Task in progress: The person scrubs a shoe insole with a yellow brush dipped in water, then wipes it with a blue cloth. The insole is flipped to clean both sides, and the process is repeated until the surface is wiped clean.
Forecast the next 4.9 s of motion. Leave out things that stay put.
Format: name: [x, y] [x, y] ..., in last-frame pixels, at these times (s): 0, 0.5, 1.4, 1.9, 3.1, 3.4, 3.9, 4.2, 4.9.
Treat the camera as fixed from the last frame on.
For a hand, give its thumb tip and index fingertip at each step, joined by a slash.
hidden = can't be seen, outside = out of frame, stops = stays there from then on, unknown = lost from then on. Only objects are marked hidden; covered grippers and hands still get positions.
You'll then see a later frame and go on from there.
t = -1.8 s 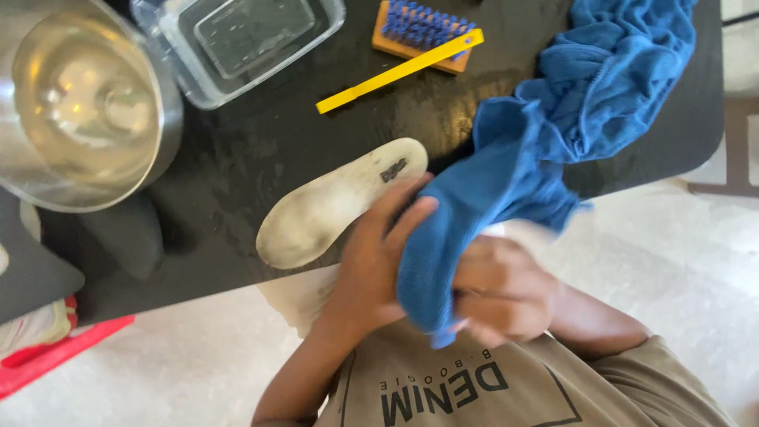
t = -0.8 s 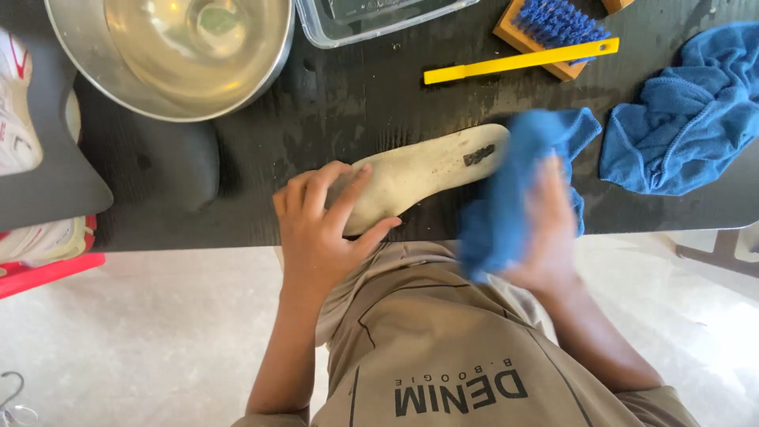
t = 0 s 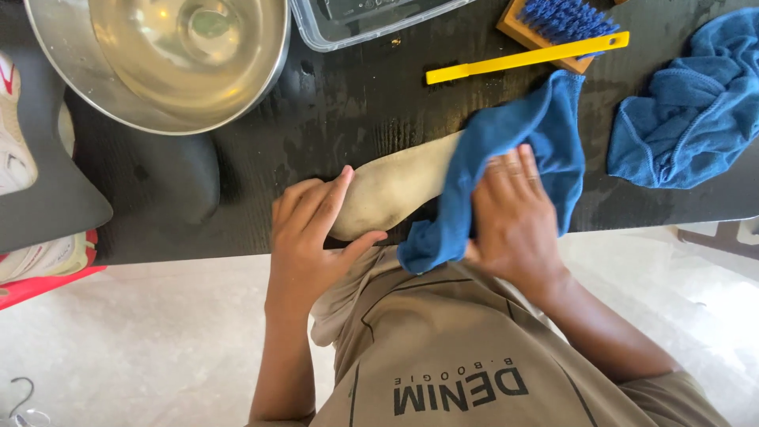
white and green shoe insole: [417, 178] [378, 199] [369, 201] [406, 180] [406, 160] [385, 179] [409, 164] [414, 167] [412, 175]
blue cloth: [504, 160] [437, 182] [427, 183] [407, 186] [399, 252] [412, 182] [426, 225] [499, 213] [565, 180]
yellow long-handled brush: [528, 58] [508, 80] [492, 90] stops
left hand: [385, 231]/[348, 171] [376, 231]/[349, 176] [371, 240]/[337, 171] [362, 223]/[307, 158] [371, 232]/[319, 167] [390, 246]/[314, 164] [390, 241]/[355, 184] [401, 258]/[366, 203] [365, 227]/[312, 189]
right hand: [443, 236]/[467, 168] [398, 272]/[409, 214] [400, 272]/[408, 218] [353, 294]/[362, 230] [416, 246]/[386, 236] [407, 194]/[413, 166] [428, 204]/[429, 192] [518, 165]/[517, 151] [586, 144]/[592, 128]

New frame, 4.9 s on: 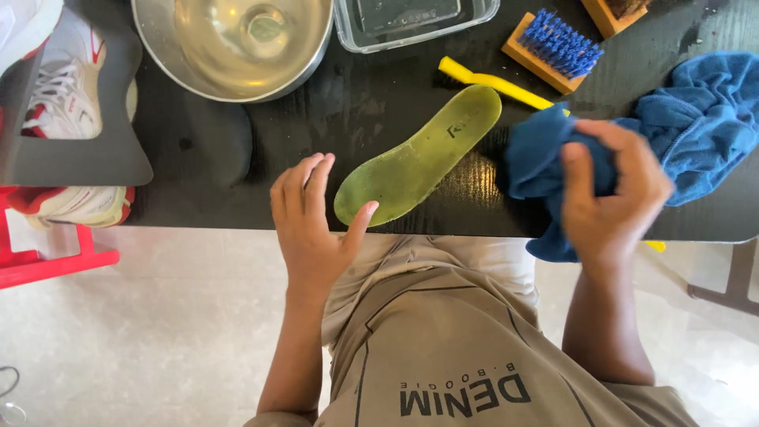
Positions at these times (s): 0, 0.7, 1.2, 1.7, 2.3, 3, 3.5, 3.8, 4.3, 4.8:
white and green shoe insole: [421, 160] [424, 155] [421, 151] [428, 148] [425, 156] [412, 169] [413, 167] [420, 173] [409, 162] [426, 219]
blue cloth: [555, 172] [487, 198] [495, 201] [479, 198] [480, 208] [460, 176] [401, 243] [601, 224] [630, 175] [630, 175]
left hand: [375, 200]/[333, 161] [393, 212]/[366, 165] [393, 211]/[364, 167] [391, 210]/[360, 168] [401, 224]/[360, 165] [386, 230]/[359, 167] [380, 227]/[357, 172] [385, 234]/[371, 178] [334, 219]/[345, 220] [347, 255]/[342, 264]
right hand: [573, 139]/[579, 127] [406, 188]/[396, 178] [401, 181]/[389, 172] [390, 181]/[381, 175] [388, 201]/[381, 192] [431, 152]/[432, 146] [376, 230]/[375, 232] [589, 171]/[590, 185] [536, 164]/[536, 125] [534, 206]/[518, 195]

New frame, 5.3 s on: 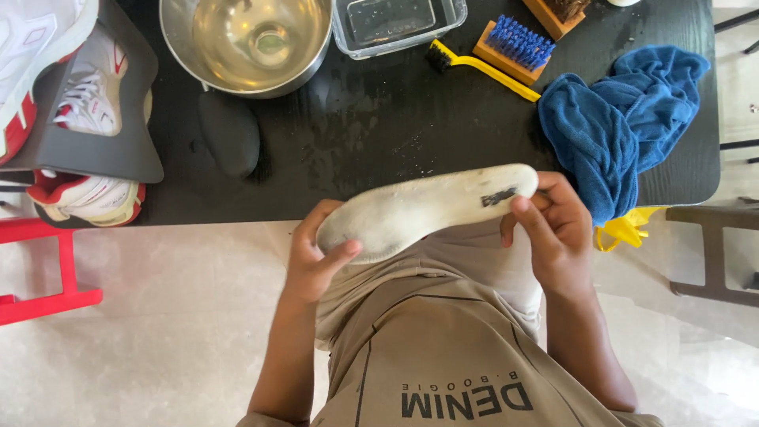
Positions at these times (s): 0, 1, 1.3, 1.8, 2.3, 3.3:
white and green shoe insole: [427, 208] [450, 128] [436, 135] [437, 153] [440, 158] [468, 187]
blue cloth: [588, 145] [430, 140] [461, 148] [476, 159] [594, 157] [625, 115]
left hand: [361, 241]/[357, 222] [398, 181]/[401, 142] [398, 173]/[406, 136] [398, 177]/[410, 144] [386, 195]/[385, 162] [392, 192]/[346, 130]
right hand: [520, 199]/[514, 184] [439, 160]/[420, 147] [484, 138]/[463, 126] [526, 137]/[500, 124] [633, 112]/[622, 94] [556, 208]/[559, 209]

